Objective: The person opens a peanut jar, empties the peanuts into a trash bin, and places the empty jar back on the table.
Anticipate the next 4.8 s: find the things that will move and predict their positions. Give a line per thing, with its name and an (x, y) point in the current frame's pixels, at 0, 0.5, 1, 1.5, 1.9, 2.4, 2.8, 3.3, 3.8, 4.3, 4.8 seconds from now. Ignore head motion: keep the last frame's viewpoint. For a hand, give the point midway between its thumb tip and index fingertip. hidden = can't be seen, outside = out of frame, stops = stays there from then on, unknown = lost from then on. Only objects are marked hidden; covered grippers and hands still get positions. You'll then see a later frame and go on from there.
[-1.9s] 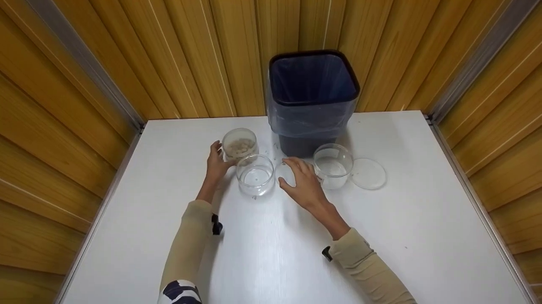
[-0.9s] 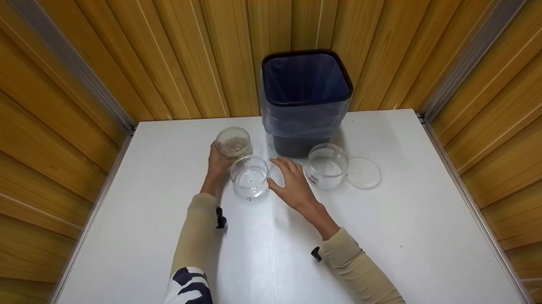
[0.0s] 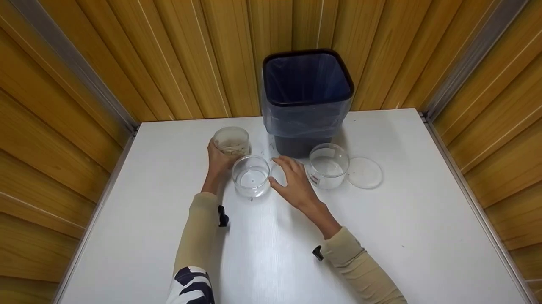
clear jar of peanuts: (231, 144) (230, 144) (228, 138) (232, 137) (238, 143) (259, 159) (274, 171) (275, 174) (272, 177) (271, 180) (272, 181)
translucent round jar lid: (230, 139) (229, 138) (227, 133) (232, 133) (239, 139) (262, 155) (281, 169) (286, 173) (284, 177) (283, 180) (284, 182)
left hand: (234, 148) (233, 148) (231, 142) (235, 141) (241, 147) (261, 163) (281, 175) (287, 179) (283, 182) (283, 185) (283, 188)
right hand: (275, 171) (275, 171) (276, 171) (279, 166) (281, 163) (282, 163) (284, 169) (285, 175) (281, 180) (279, 188) (282, 192)

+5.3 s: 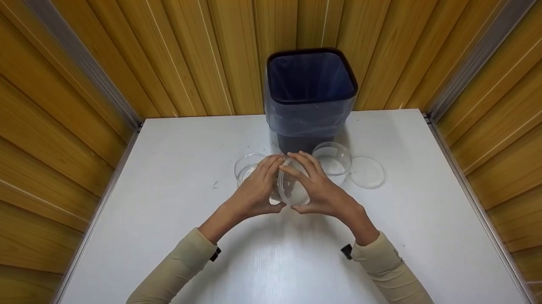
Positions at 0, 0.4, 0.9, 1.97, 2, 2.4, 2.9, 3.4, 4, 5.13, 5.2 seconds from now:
clear jar of peanuts: (278, 181) (276, 181) (280, 179) (273, 176) (272, 176) (259, 171) (236, 164) (216, 164) (211, 167) stops
translucent round jar lid: (293, 182) (293, 182) (295, 180) (296, 179) (296, 179) (291, 178) (272, 182) (250, 194) (219, 214) hidden hidden
left hand: (289, 186) (290, 188) (290, 188) (278, 181) (277, 181) (259, 177) (235, 171) (218, 170) (212, 172) stops
right hand: (291, 191) (291, 194) (293, 176) (290, 182) (290, 182) (290, 180) (279, 188) (254, 201) (224, 214) (227, 195) (228, 194)

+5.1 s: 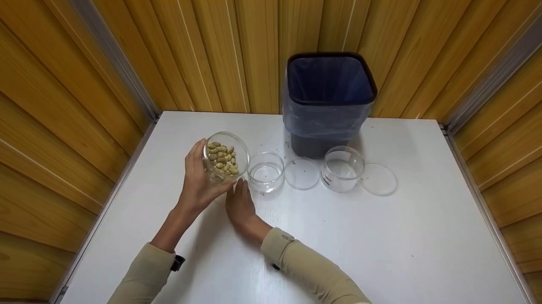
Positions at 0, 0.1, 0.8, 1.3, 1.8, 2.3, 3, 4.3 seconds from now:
clear jar of peanuts: (224, 159) (224, 159) (226, 158) (227, 159) (234, 157) (238, 157) (243, 155) (244, 154)
left hand: (225, 164) (226, 164) (226, 163) (228, 164) (235, 164) (239, 163) (243, 162) (244, 161)
right hand: (238, 191) (238, 189) (233, 191) (236, 205) (267, 208) (309, 188) (369, 134) (378, 99)

